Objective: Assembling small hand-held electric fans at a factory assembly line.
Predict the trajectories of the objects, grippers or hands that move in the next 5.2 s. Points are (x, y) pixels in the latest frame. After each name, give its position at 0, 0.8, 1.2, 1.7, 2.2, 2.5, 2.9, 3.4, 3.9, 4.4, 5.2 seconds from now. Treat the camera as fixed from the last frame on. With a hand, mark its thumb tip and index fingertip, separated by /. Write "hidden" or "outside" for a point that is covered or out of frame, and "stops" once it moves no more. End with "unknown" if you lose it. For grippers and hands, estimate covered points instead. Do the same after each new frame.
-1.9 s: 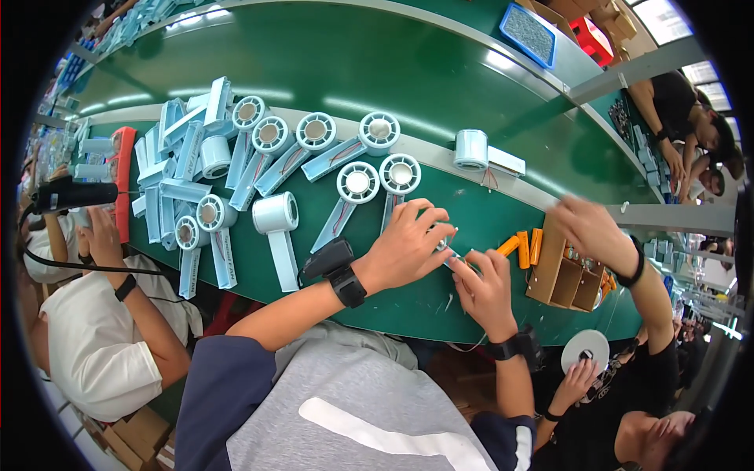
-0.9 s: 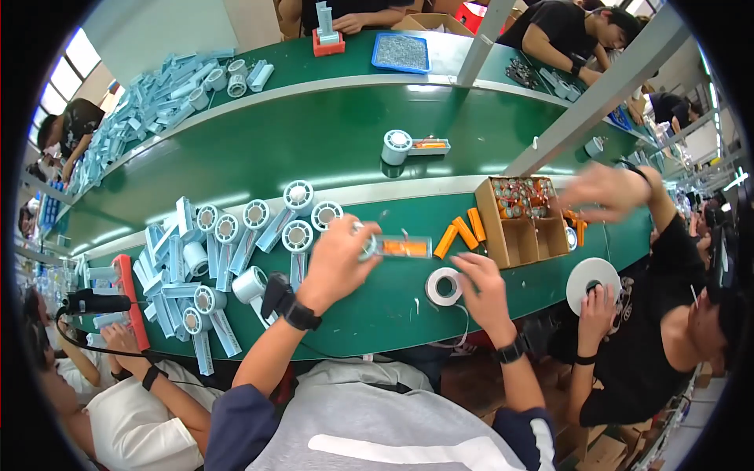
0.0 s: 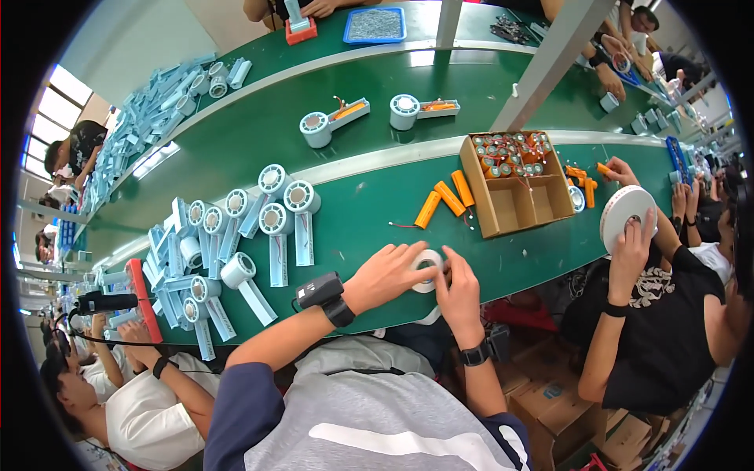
small white tape roll: (426, 270) (341, 242) (347, 272) (371, 275) (383, 288) (391, 281) (442, 275) (461, 255) stops
orange battery with wire: (428, 210) (424, 216) (404, 256) (387, 278) (396, 283) (424, 251) (534, 221) (502, 264) (470, 281) (426, 214) (432, 255)
light blue hand-held fan: hidden hidden hidden (402, 216) (402, 216) (402, 216) (402, 216) (402, 216) (379, 237) (389, 255) (395, 253)
left hand: (414, 277)/(421, 260) (366, 260)/(349, 244) (371, 291)/(352, 273) (366, 290)/(366, 281) (371, 295)/(373, 289) (386, 302)/(385, 300) (424, 285)/(423, 276) (425, 281)/(437, 268) (404, 265)/(402, 256) (379, 262)/(382, 241) (384, 261)/(375, 253)
right hand: (437, 271)/(446, 260) (442, 215)/(428, 201) (407, 268)/(405, 248) (391, 266)/(390, 253) (394, 272)/(397, 257) (454, 227)/(461, 227) (551, 207)/(549, 207) (514, 254)/(508, 247) (480, 270)/(476, 262) (435, 206)/(441, 197) (433, 263)/(448, 249)

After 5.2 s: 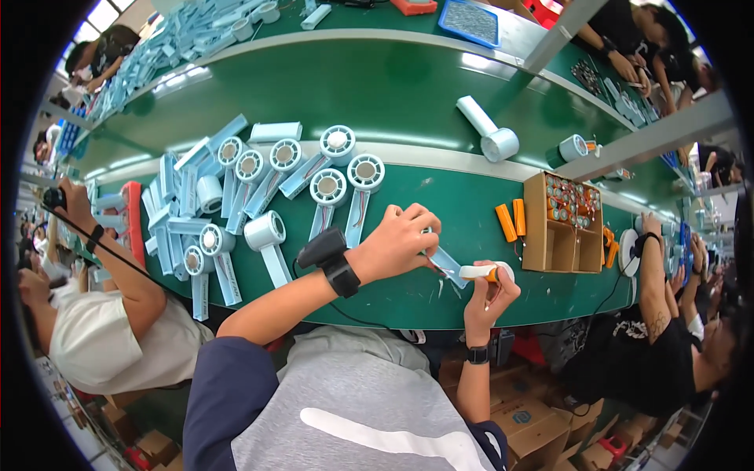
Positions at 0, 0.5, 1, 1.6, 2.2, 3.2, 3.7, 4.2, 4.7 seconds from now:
orange battery with wire: (483, 273) (468, 270) (454, 266) (448, 269) hidden (452, 268) (417, 140) (383, 46) hidden
light blue hand-held fan: (441, 258) (440, 254) (438, 250) (437, 251) (430, 244) (458, 253) (426, 261) (384, 77) (468, 84)
left hand: (426, 262)/(421, 252) (443, 254)/(441, 242) (432, 263)/(442, 244) (431, 259)/(438, 245) (434, 259)/(440, 251) (441, 270)/(432, 258) (433, 283)/(433, 279) (382, 61)/(366, 70) (441, 229)/(457, 219)
right hand: (474, 278)/(495, 270) (453, 271)/(457, 256) (445, 272)/(444, 263) (456, 270)/(452, 264) (464, 275)/(460, 269) (455, 274)/(455, 258) (453, 289)/(451, 272) (508, 308)/(516, 299) (491, 294)/(497, 294)

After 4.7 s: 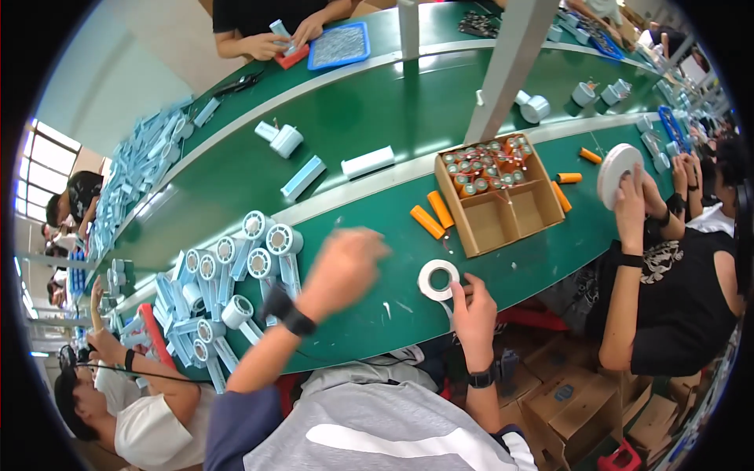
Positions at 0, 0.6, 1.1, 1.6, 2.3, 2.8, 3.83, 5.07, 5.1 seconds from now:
small white tape roll: (438, 279) (401, 250) (365, 295) (321, 292) (299, 322) (303, 312) (320, 317) (322, 333) (322, 335)
orange battery with wire: (426, 221) (426, 221) (426, 221) (423, 212) (403, 239) (391, 256) (395, 255) (387, 303) (379, 306)
left hand: (365, 257)/(372, 241) (393, 272)/(391, 255) (368, 313)/(359, 298) (333, 303)/(333, 284) (308, 312)/(302, 313) (321, 313)/(285, 284) (331, 316)/(318, 293) (329, 325)/(324, 310) (328, 326)/(324, 312)
right hand: (451, 292)/(460, 288) (428, 354)/(438, 358) (481, 319)/(485, 325) (429, 222)/(435, 213) (404, 241)/(411, 229) (398, 266)/(389, 246) (414, 249)/(401, 235) (371, 303)/(379, 290) (363, 305)/(371, 293)

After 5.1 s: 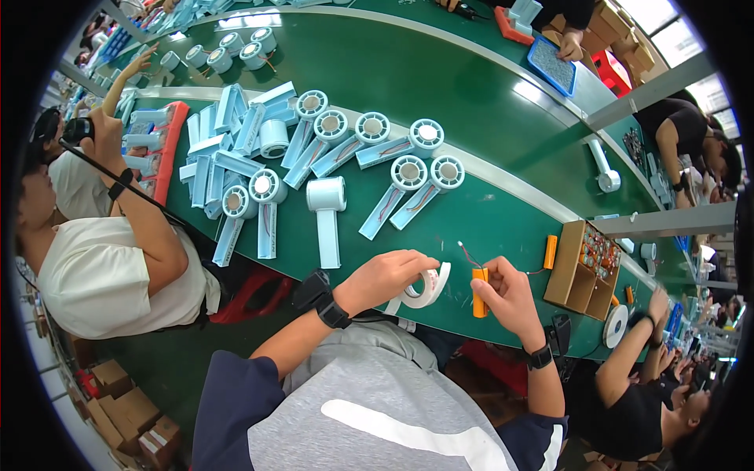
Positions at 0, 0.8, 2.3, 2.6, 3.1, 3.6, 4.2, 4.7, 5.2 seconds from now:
small white tape roll: (424, 285) (425, 281) (514, 295) stops
orange battery with wire: (479, 292) (470, 262) (543, 314) (518, 272) (512, 216) (478, 198) hidden hidden (463, 188)
light blue hand-held fan: (432, 187) (432, 187) (450, 189) (445, 190) (467, 202) (464, 194) (468, 201) (467, 200) (462, 189)
left hand: (418, 276)/(432, 263) (417, 275)/(422, 264) (436, 239)/(449, 216) (435, 202)/(438, 188) (462, 209)/(455, 200) (464, 195)/(458, 190) stops
right hand: (472, 282)/(482, 277) (468, 256)/(464, 261) (552, 312)/(546, 303) (522, 267)/(534, 255) (514, 216)/(527, 210) (478, 213)/(477, 203) (475, 216)/(478, 204) (481, 220)/(482, 208) (477, 212)/(471, 204)

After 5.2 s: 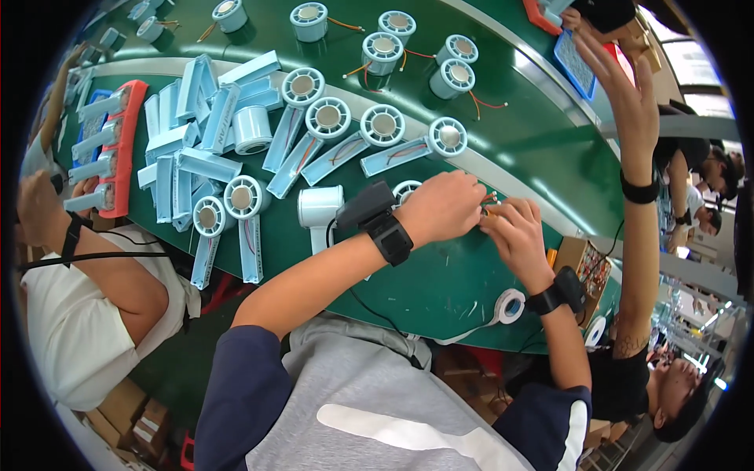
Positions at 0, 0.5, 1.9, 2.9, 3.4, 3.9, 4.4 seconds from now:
small white tape roll: (510, 306) (510, 306) (510, 306) (510, 306) (512, 303) (463, 326) (403, 348)
orange battery with wire: (485, 211) (504, 225) (507, 223) (616, 209) stops
light blue hand-held fan: (482, 208) (493, 216) (486, 220) (600, 196) stops
left hand: (475, 209)/(469, 201) (472, 216)/(484, 188) (440, 230)/(462, 199) (540, 163)/(546, 128) (461, 323)/(463, 305) (424, 342)/(426, 320) (395, 335)/(395, 320)
right hand: (489, 227)/(485, 220) (484, 226)/(478, 216) (481, 224)/(478, 212) (516, 328)/(519, 322) (494, 297)/(502, 293) (449, 334)/(458, 318) (427, 333)/(426, 323)

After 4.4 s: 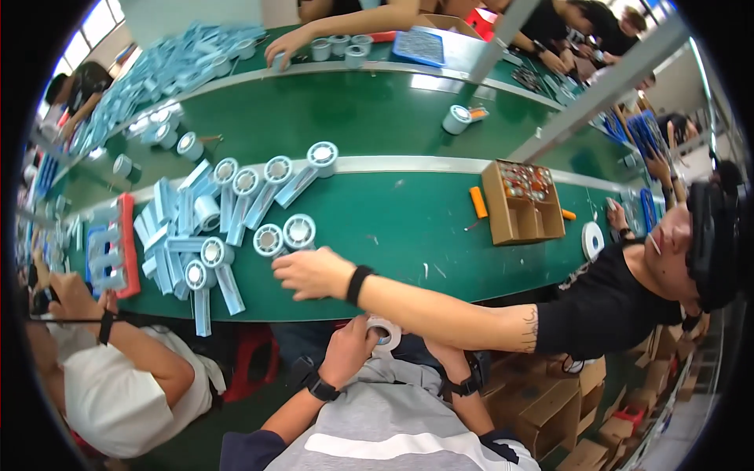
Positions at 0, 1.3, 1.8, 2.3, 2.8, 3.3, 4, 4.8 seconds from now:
small white tape roll: (383, 334) (382, 333) (317, 342) (322, 327) (348, 319) (357, 285) (384, 227) (384, 227)
orange battery with wire: (478, 203) (464, 233) (444, 264) (422, 296) (378, 316) (388, 259) (538, 213) (407, 271)
left hand: (377, 330)/(371, 317) (371, 330)/(378, 318) (310, 335)/(312, 317) (316, 320)/(319, 300) (344, 311)/(345, 292) (348, 286)/(343, 271) (372, 221)/(347, 209) (232, 288)/(222, 281)
right hand: (412, 321)/(410, 315) (325, 219)/(309, 207) (336, 200)/(333, 198) (413, 297)/(414, 284) (363, 299)/(366, 292) (390, 240)/(396, 236) (570, 210)/(571, 206) (407, 246)/(407, 247)

